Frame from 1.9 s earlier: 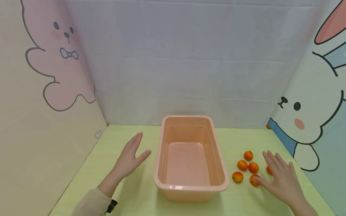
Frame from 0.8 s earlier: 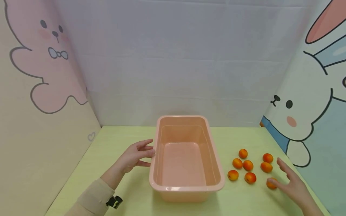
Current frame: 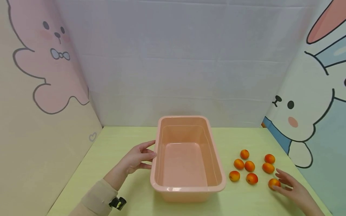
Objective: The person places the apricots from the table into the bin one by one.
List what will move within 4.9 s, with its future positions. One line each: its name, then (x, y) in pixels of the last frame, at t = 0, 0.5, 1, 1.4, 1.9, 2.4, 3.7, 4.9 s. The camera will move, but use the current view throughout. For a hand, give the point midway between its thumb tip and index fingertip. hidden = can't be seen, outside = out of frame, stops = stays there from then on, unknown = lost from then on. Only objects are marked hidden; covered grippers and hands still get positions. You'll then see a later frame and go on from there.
orange-red apricot: (274, 184) (274, 184) (274, 184) (274, 178) (255, 156) (228, 131) (172, 132) (168, 155)
right hand: (273, 176) (271, 179) (270, 181) (269, 176) (251, 154) (225, 130) (169, 133) (165, 150)

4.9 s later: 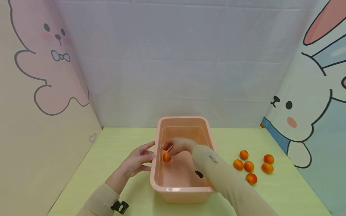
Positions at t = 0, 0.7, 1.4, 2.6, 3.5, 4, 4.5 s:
orange-red apricot: (251, 179) (251, 179) (251, 179) (251, 179) (251, 179) (255, 174) (251, 158)
right hand: (164, 153) (178, 123) (225, 137) (251, 171) (249, 177) (252, 172) (249, 156)

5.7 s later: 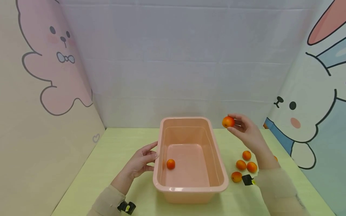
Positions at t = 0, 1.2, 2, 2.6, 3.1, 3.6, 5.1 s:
orange-red apricot: (228, 122) (179, 115) hidden hidden (172, 155) stops
right hand: (227, 122) (177, 115) unknown

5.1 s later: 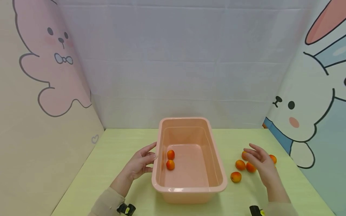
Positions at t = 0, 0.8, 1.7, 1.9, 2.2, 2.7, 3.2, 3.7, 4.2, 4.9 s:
oval orange apricot: (270, 169) (270, 169) (270, 169) (270, 168) (270, 168) (270, 163) (254, 141) (232, 119) (211, 105) (182, 116)
right hand: (246, 148) (272, 158) (271, 163) (270, 164) (270, 166) (269, 160) (252, 138) (231, 118) (210, 105) (180, 115)

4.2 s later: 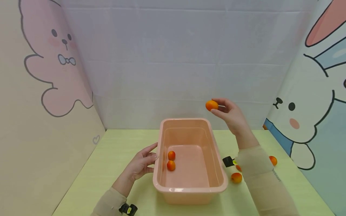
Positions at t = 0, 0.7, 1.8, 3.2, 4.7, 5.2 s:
oval orange apricot: (212, 106) (183, 116) (177, 124) (172, 149) stops
right hand: (211, 106) (181, 116) (175, 125) (177, 131) (225, 126) (237, 151)

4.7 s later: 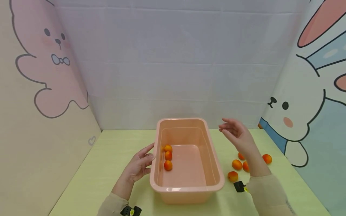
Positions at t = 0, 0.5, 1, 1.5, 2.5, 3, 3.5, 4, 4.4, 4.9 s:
yellow-orange apricot: (233, 176) (233, 176) (233, 176) (233, 176) (234, 166) (230, 140) (217, 117) (192, 110) (180, 117) (175, 127)
right hand: (221, 125) (233, 150) (233, 164) (231, 172) (231, 165) (228, 140) (216, 117) (191, 111) (179, 117) (173, 128)

